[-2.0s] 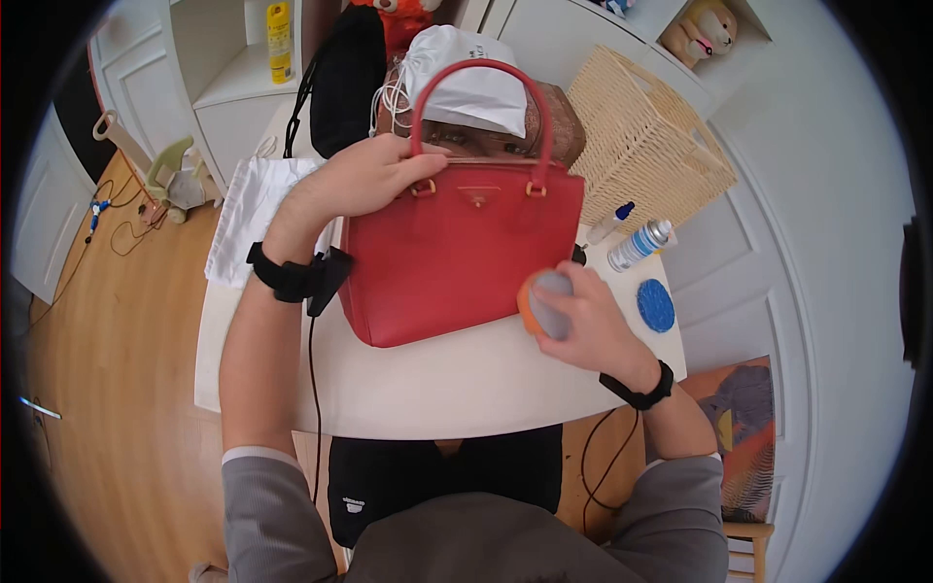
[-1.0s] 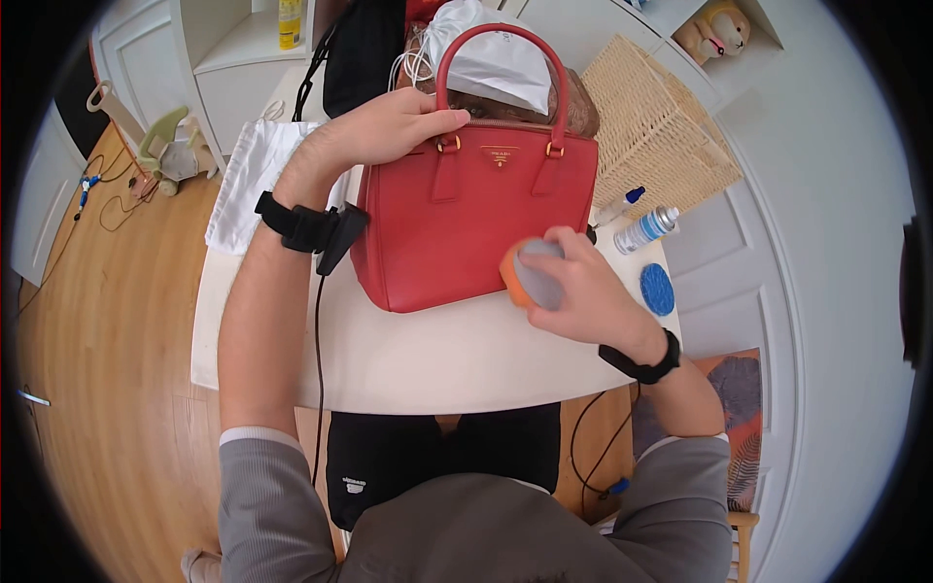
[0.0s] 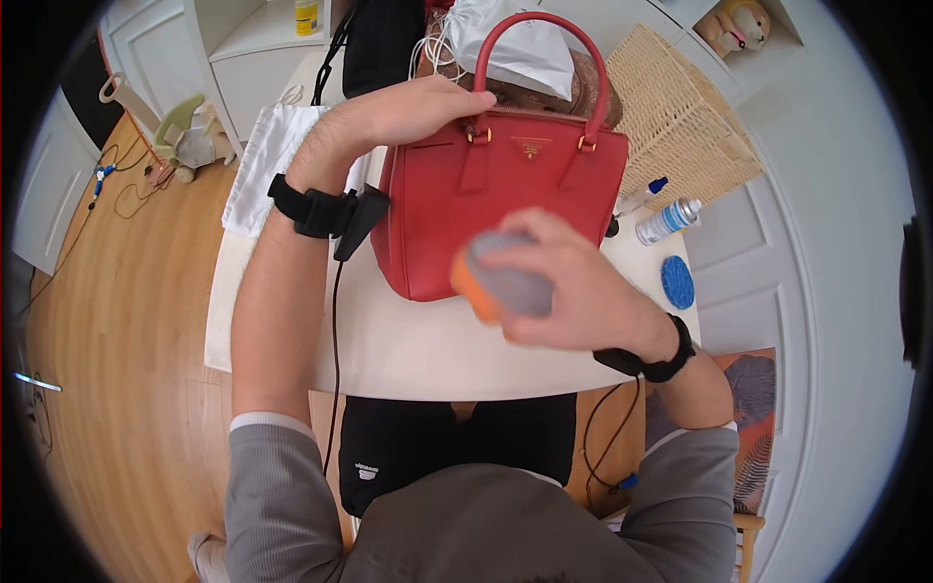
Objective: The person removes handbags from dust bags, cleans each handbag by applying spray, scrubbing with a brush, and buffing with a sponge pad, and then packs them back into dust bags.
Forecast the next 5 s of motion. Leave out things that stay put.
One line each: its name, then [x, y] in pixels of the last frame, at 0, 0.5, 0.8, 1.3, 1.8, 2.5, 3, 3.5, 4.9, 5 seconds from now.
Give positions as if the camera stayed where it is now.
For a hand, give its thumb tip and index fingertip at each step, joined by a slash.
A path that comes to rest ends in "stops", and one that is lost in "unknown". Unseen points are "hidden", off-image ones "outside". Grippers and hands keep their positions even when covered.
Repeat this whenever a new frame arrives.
red leather handbag: [499, 198] [498, 192] [498, 203] [507, 194] [498, 204] [529, 206] [499, 202] stops
orange and gray sponge pad: [501, 277] [445, 264] [545, 289] [434, 278] [576, 251] [452, 194] [558, 202] [659, 168] [614, 163] [607, 170]
left hand: [490, 107]/[473, 138] [489, 131]/[472, 133] [491, 138]/[477, 135] [482, 135]/[472, 131] [486, 137]/[476, 132] [488, 72]/[475, 123] [482, 122]/[471, 126] [482, 123]/[473, 127] stops
right hand: [513, 323]/[486, 262] [459, 307]/[434, 253] [559, 325]/[538, 287] [458, 328]/[411, 287] [583, 293]/[567, 246] [440, 227]/[418, 192] [564, 241]/[550, 197] [645, 189]/[660, 143] [611, 191]/[605, 158] [603, 194]/[594, 165]

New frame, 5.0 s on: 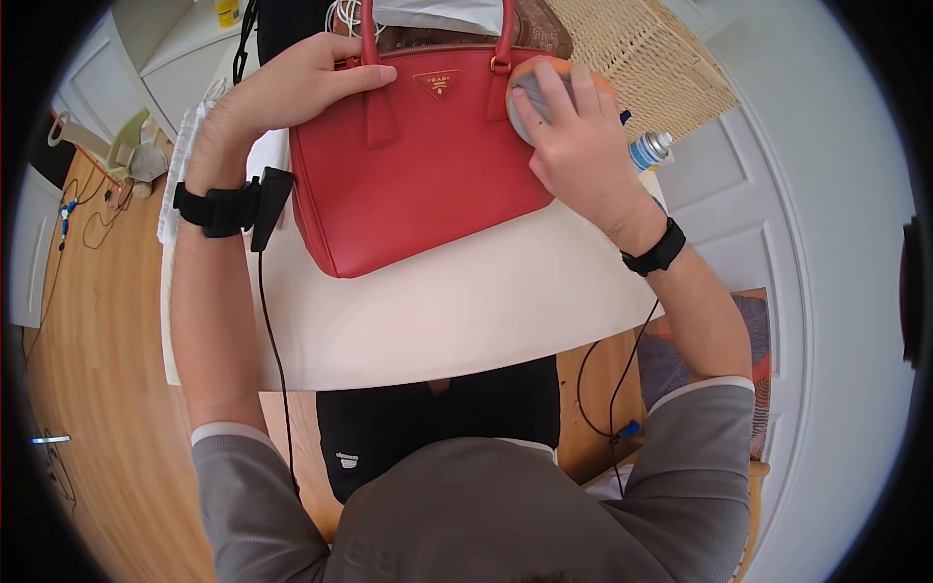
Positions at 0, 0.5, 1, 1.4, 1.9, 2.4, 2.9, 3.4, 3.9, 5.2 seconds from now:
red leather handbag: [424, 156] [431, 164] [418, 174] [418, 162] [441, 163] [426, 158] [422, 161] [426, 165] [433, 165] [450, 177]
orange and gray sponge pad: [548, 101] [516, 254] [455, 112] [476, 208] [382, 146] [610, 144] [552, 93] [577, 193] [535, 201] [603, 215]
left hand: [389, 76]/[387, 81] [402, 86]/[399, 94] [401, 48]/[366, 92] [403, 48]/[373, 95] [387, 45]/[383, 99] [384, 44]/[369, 90] [402, 72]/[373, 99] [405, 78]/[383, 97] [404, 84]/[395, 93] [424, 134]/[406, 113]
right hand: [547, 128]/[530, 96] [536, 293]/[501, 251] [450, 154]/[434, 97] [475, 255]/[456, 195] [388, 181]/[359, 149] [596, 166]/[596, 119] [530, 128]/[533, 67] [562, 239]/[558, 183] [535, 233]/[531, 183] [602, 243]/[608, 197]

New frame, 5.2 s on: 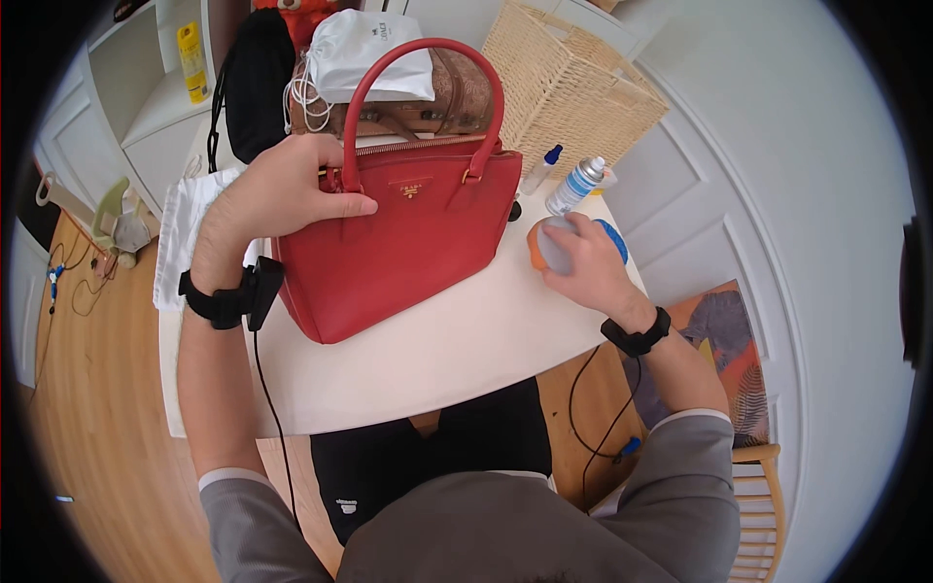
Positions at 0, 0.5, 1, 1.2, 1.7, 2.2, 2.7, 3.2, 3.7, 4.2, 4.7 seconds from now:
red leather handbag: [397, 238] [397, 229] [390, 226] [384, 231] [377, 243] [387, 243] [390, 240] [386, 156] [382, 152] [387, 154] [396, 145]
white satin Coach dust bag: [189, 222] [189, 222] [189, 222] [189, 222] [189, 222] [189, 222] [189, 222] [189, 222] [189, 222] [189, 222] [219, 234]
left hand: [370, 205]/[355, 187] [356, 199]/[330, 180] [381, 179]/[354, 129] [370, 173]/[344, 141] [365, 194]/[353, 121] [363, 193]/[344, 154] [360, 180]/[335, 152] [366, 93]/[350, 72] [297, 108]/[284, 89] [191, 262]/[161, 248] [173, 275]/[166, 258]
right hand: [550, 272]/[549, 229] [517, 232]/[537, 152] [433, 176]/[457, 162] [430, 181]/[448, 159] [440, 208]/[459, 149] [439, 185]/[475, 116] [480, 208]/[485, 172] [480, 115]/[494, 87] [467, 137]/[494, 86] [471, 131]/[481, 105] [462, 149]/[471, 135]

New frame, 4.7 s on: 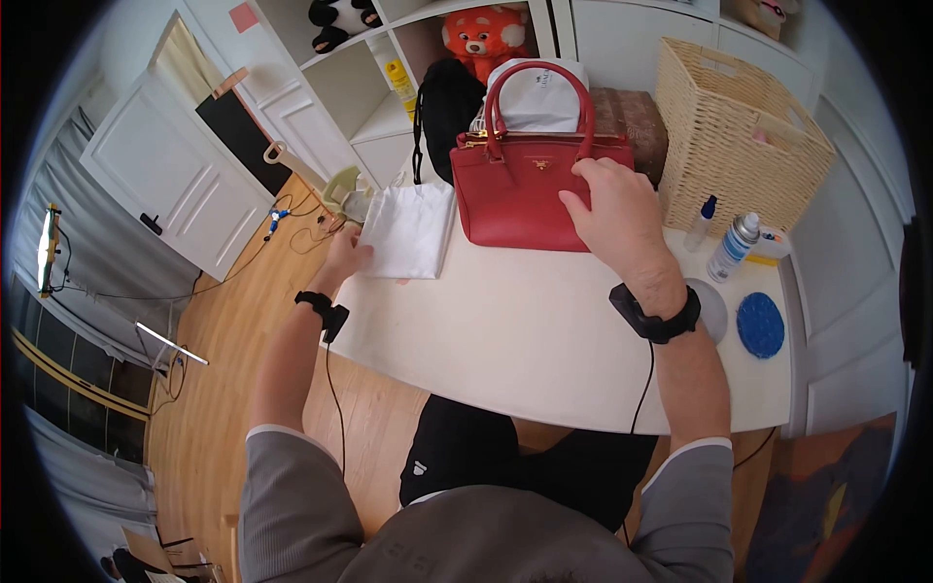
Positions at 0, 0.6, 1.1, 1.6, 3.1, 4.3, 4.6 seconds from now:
white satin Coach dust bag: [407, 230] [468, 304] [483, 316] [513, 333] [466, 310] [478, 340] [478, 352]
left hand: [369, 249]/[368, 236] [444, 329]/[488, 307] [448, 311]/[462, 287] [488, 352]/[489, 338] [350, 276]/[380, 271] [479, 305]/[477, 302] [471, 317]/[471, 314]
right hand: [569, 195]/[582, 182] [511, 281]/[502, 274] [503, 269]/[502, 268] [516, 260]/[513, 249] [585, 274]/[589, 246] [536, 322]/[536, 313] [531, 326]/[539, 335]

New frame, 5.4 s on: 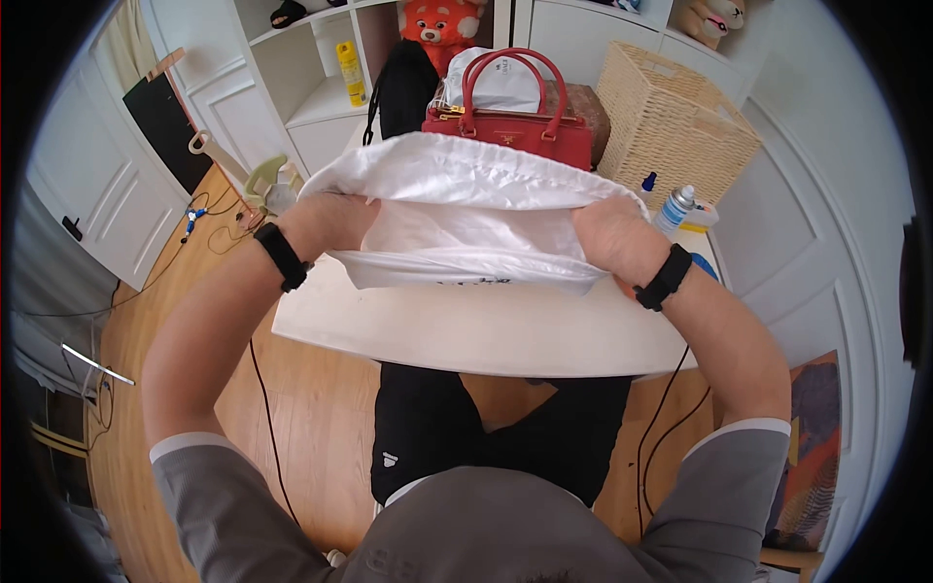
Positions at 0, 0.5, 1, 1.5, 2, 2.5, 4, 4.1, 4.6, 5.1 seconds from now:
red leather handbag: [510, 134] [510, 134] [510, 134] [510, 134] [510, 134] [510, 134] [510, 134] [510, 134] [510, 134] [504, 164]
white satin Coach dust bag: [469, 216] [480, 257] [486, 278] [489, 252] [472, 256] [469, 234] [466, 282] [465, 286] [472, 285] [475, 282]
left hand: [358, 243]/[367, 208] [368, 270]/[378, 265] [439, 274]/[432, 266] [390, 265]/[401, 221] [377, 267]/[376, 238] [345, 263]/[360, 241] [380, 303]/[403, 260] [394, 302]/[406, 265] [392, 303]/[398, 240] [400, 298]/[405, 248]
right hand: [593, 243]/[591, 237] [591, 281]/[590, 278] [550, 270]/[547, 271] [562, 268]/[568, 258] [572, 260]/[568, 247] [576, 255]/[575, 253] [544, 287]/[547, 272] [535, 297]/[540, 280] [558, 299]/[548, 251] [551, 132]/[569, 83]

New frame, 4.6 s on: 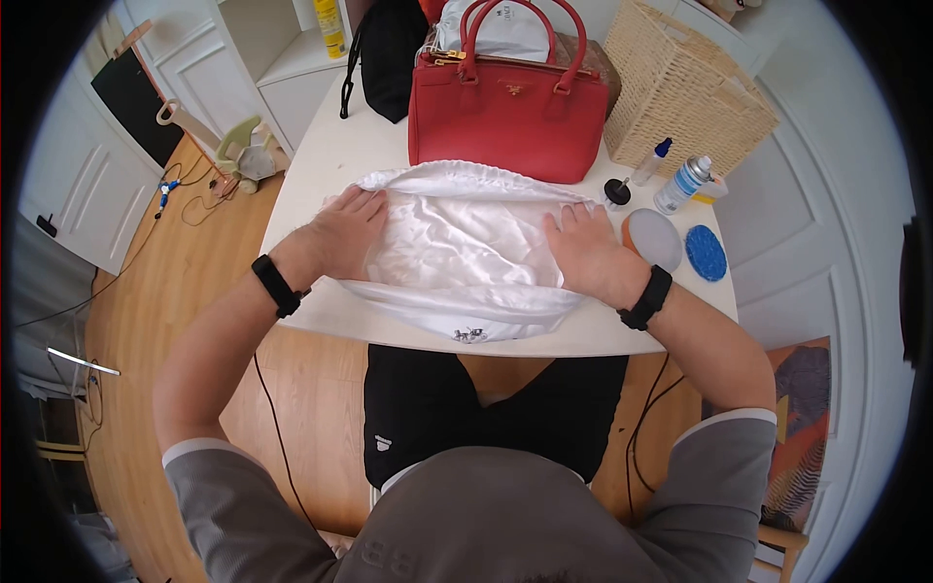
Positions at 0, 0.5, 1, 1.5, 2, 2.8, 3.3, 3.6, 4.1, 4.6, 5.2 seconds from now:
red leather handbag: [506, 115] [498, 112] [505, 108] [531, 111] [565, 86] [484, 214] [469, 219] [466, 219] [482, 222] [491, 215] [490, 216]
white satin Coach dust bag: [466, 251] [471, 247] [465, 260] [465, 260] [465, 260] [465, 260] [465, 260] [449, 308] [455, 303] [451, 293] [456, 289]
left hand: [379, 275]/[383, 202] [388, 270]/[391, 212] [427, 137]/[418, 78] [494, 90]/[474, 64] [508, 43]/[526, 9] [453, 138]/[455, 69] [355, 143]/[367, 90] [327, 228]/[345, 224] [335, 257]/[355, 228] [307, 210]/[300, 220] [291, 211]/[329, 205]
right hand: [563, 269]/[553, 216] [564, 85]/[588, 33] [541, 103]/[554, 69] [552, 120]/[543, 80] [596, 96]/[601, 67] [548, 187]/[547, 132] [535, 198]/[529, 156] [515, 198]/[510, 158] [502, 194]/[499, 165] [503, 199]/[504, 169] [504, 196]/[510, 172]

